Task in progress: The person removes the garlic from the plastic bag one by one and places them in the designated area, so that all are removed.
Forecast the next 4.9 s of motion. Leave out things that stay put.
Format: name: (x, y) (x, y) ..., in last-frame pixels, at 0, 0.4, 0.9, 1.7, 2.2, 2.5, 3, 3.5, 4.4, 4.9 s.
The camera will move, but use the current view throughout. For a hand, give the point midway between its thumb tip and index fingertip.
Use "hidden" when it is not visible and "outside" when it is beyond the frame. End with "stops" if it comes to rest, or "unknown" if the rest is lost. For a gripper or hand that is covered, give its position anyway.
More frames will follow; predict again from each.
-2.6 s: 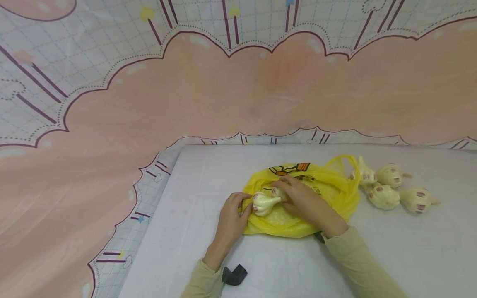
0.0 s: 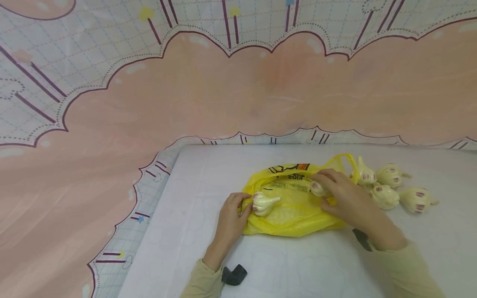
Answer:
white garlic bulb with purple streaks: (320, 187) (331, 185) (341, 182) (358, 179) (364, 180) (365, 186) (368, 187) (367, 189) (369, 195) (368, 198)
right hand: (311, 189) (321, 187) (331, 184) (348, 182) (355, 184) (357, 188) (360, 190) (360, 192) (362, 198) (359, 201)

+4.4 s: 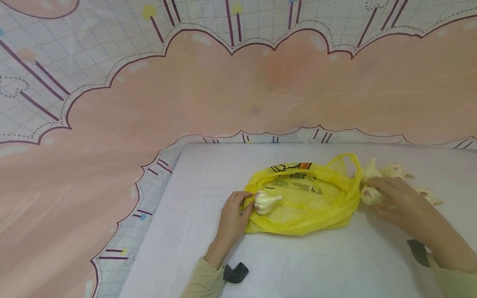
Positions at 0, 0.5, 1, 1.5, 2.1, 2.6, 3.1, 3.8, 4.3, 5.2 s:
right hand: (364, 198) (362, 200) (360, 201) (360, 202) (358, 201) (355, 194) (353, 191) (332, 191) (317, 193) (288, 198)

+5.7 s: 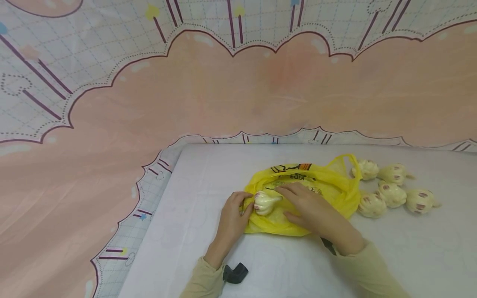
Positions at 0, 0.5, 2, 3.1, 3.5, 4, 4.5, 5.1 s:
white garlic bulb with purple streaks: (265, 203) (265, 203) (263, 204) (263, 204) (265, 202) (278, 195) (294, 189) (309, 185)
right hand: (274, 202) (267, 202) (256, 205) (256, 205) (258, 204) (270, 197) (287, 191) (301, 187)

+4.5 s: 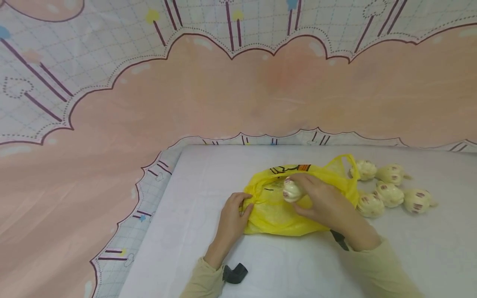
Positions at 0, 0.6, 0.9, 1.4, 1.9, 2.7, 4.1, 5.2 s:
white garlic bulb with purple streaks: (293, 190) (307, 185) (313, 183) (327, 180) (340, 176) (366, 172) (373, 174) (367, 177)
right hand: (285, 192) (299, 187) (306, 185) (320, 182) (333, 180) (360, 178) (364, 176) (353, 180)

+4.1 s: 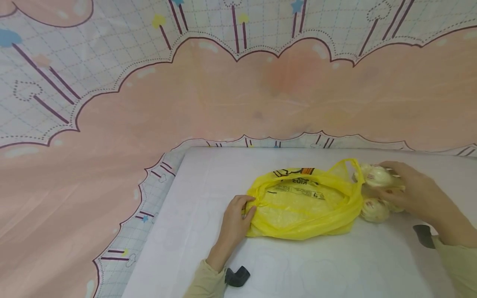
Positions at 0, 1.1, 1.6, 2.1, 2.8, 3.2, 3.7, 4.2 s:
white garlic bulb with purple streaks: (378, 177) (371, 180) (369, 181) (368, 181) (368, 186) stops
right hand: (369, 179) (357, 183) (355, 183) (355, 184) (356, 184) (358, 183) (365, 183) unknown

